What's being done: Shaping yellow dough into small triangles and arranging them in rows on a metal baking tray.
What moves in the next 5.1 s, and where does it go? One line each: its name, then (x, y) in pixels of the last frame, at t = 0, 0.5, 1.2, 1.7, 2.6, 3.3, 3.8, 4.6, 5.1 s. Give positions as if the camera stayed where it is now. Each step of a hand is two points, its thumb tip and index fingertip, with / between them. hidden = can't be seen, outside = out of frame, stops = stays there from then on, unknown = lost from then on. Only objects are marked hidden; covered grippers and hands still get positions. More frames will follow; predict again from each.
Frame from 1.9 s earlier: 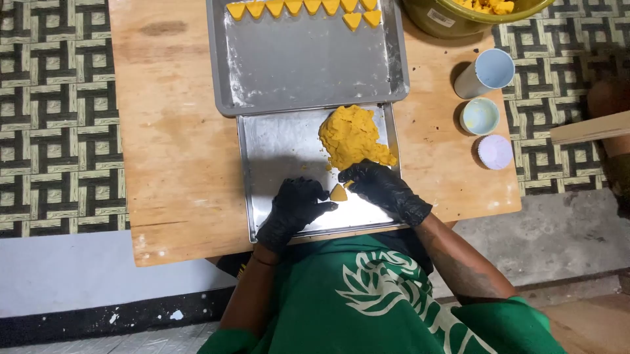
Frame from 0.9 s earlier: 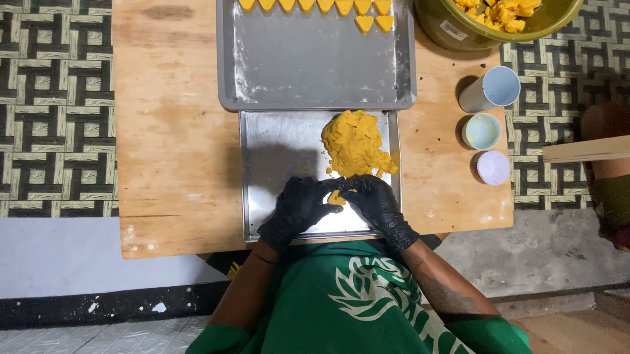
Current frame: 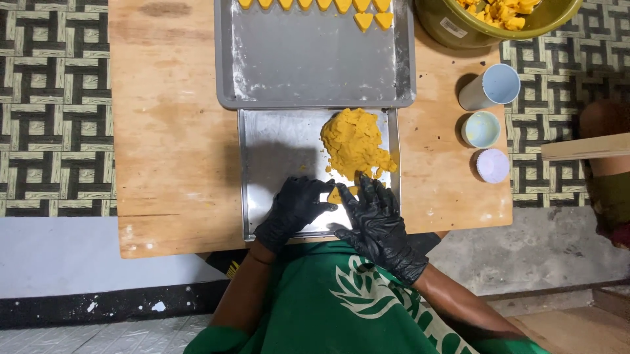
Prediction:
small yellow dough triangle: (335, 197) (332, 198) (340, 195) (339, 192) hidden hidden (341, 193) (348, 189) (351, 188)
left hand: (337, 207)/(333, 187) (341, 206)/(337, 191) (338, 206)/(324, 192) (342, 195)/(333, 185) (336, 197)/(334, 182) (337, 198)/(329, 184) (340, 198)/(330, 183) (341, 198)/(330, 185) (343, 192)/(332, 188)
right hand: (326, 225)/(336, 181) (323, 234)/(329, 188) (328, 247)/(330, 201) (332, 230)/(340, 187) (327, 230)/(330, 185) (334, 233)/(331, 191) (333, 225)/(336, 176) (335, 240)/(335, 192) (334, 228)/(335, 185)

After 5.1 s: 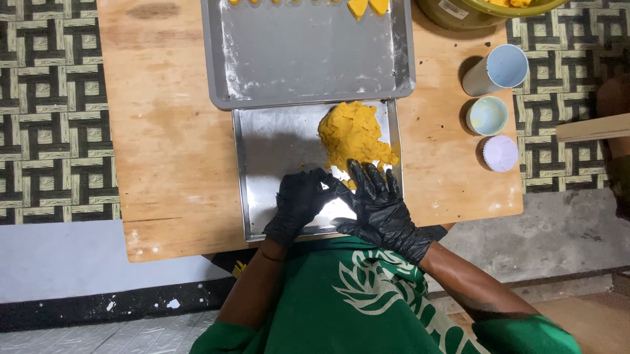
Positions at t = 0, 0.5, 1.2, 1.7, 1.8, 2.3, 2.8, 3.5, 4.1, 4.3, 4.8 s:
left hand: (340, 189)/(330, 185) (340, 181)/(329, 176) (338, 186)/(329, 177) (332, 192)/(325, 181) (333, 197)/(326, 184) (335, 193)/(335, 176) (335, 195)/(330, 182) (347, 203)/(338, 177) (351, 199)/(336, 187) (347, 200)/(337, 185) (356, 181)/(335, 184)
right hand: (333, 226)/(331, 183) (334, 218)/(335, 177) (332, 213)/(339, 170) (326, 224)/(326, 182) (324, 226)/(324, 185) (331, 237)/(329, 192) (333, 242)/(332, 196) (337, 215)/(344, 175) (343, 228)/(343, 188) (346, 243)/(344, 203) (349, 239)/(348, 204)

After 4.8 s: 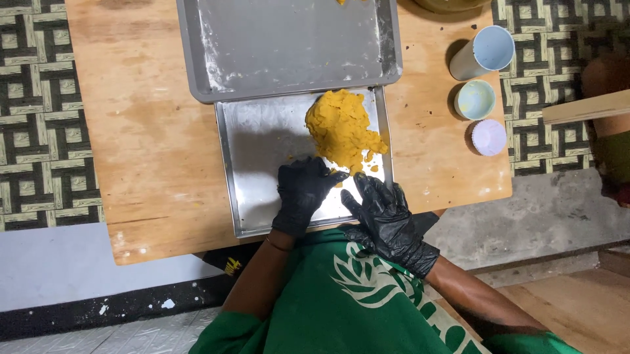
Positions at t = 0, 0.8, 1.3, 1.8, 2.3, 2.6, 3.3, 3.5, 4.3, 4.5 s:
left hand: (346, 172)/(325, 175) (342, 167)/(320, 175) (347, 182)/(320, 176) (354, 178)/(325, 165) (352, 172)/(325, 175) (347, 165)/(324, 171) (343, 182)/(324, 171) (342, 184)/(323, 169) (343, 171)/(322, 169) (341, 170)/(322, 170)

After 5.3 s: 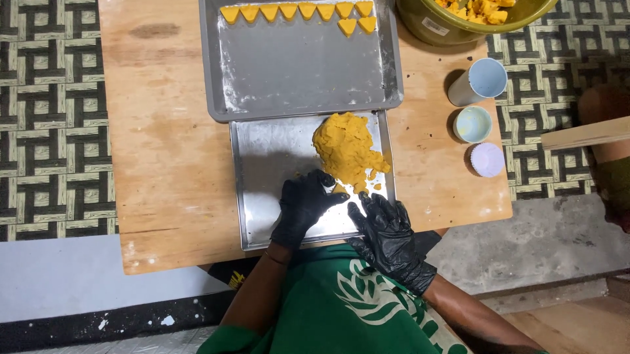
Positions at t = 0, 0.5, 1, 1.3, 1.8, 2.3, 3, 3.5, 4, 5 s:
left hand: (347, 192)/(329, 182) (355, 193)/(331, 172) (353, 180)/(329, 170) (347, 176)/(328, 171) (340, 189)/(325, 182) (345, 197)/(326, 184) (352, 181)/(330, 177) (345, 178)/(325, 177) (344, 203)/(328, 179) (337, 198)/(338, 176)
right hand: (349, 241)/(347, 207) (346, 243)/(347, 207) (348, 240)/(347, 207) (350, 239)/(347, 207) (350, 239)/(347, 206) (350, 239)/(346, 207) (350, 239)/(347, 207) (351, 238)/(348, 207) (350, 240)/(346, 207) (342, 196)/(344, 175)

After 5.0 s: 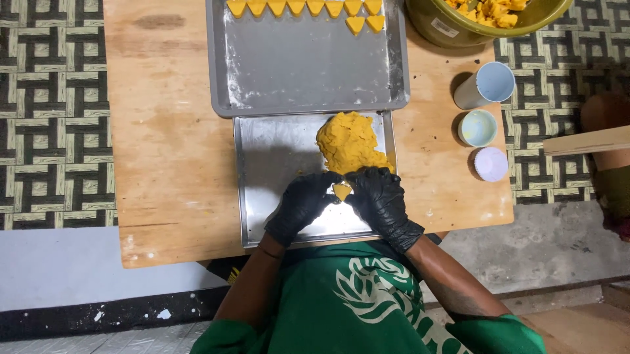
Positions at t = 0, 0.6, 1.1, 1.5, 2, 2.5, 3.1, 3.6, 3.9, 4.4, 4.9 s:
small yellow dough triangle: (342, 192) (341, 194) (338, 197) (337, 198) (334, 198) (326, 194) (326, 191) (325, 192) (324, 188) stops
left hand: (340, 198)/(341, 176) (339, 198)/(340, 181) (337, 207)/(334, 190) (338, 206)/(337, 188) (335, 213)/(326, 163) (322, 198)/(312, 167) (323, 200)/(319, 187) (325, 200)/(318, 191) (323, 194)/(314, 192) (325, 201)/(320, 195) (326, 191)/(318, 179)
right hand: (345, 196)/(347, 175) (347, 198)/(349, 182) (341, 202)/(340, 187) (337, 201)/(335, 183) (339, 200)/(345, 168) (327, 200)/(337, 167) (329, 197)/(333, 168) (323, 195)/(332, 168) (331, 189)/(338, 167) (332, 189)/(337, 164) (327, 189)/(330, 165)

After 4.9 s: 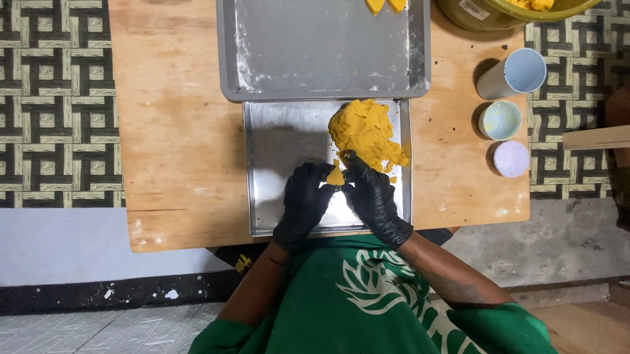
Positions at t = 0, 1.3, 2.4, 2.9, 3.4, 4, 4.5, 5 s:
left hand: (339, 182)/(331, 169) (333, 189)/(318, 167) (351, 187)/(337, 160) (349, 187)/(337, 160) (352, 186)/(341, 163) (351, 181)/(340, 159) (351, 185)/(339, 161) (348, 190)/(336, 163)
right hand: (340, 180)/(345, 156) (342, 170)/(319, 169) (333, 177)/(340, 165) (331, 177)/(337, 166) (329, 179)/(335, 167) (328, 178)/(334, 166) (328, 173)/(336, 169) (329, 169)/(332, 162)

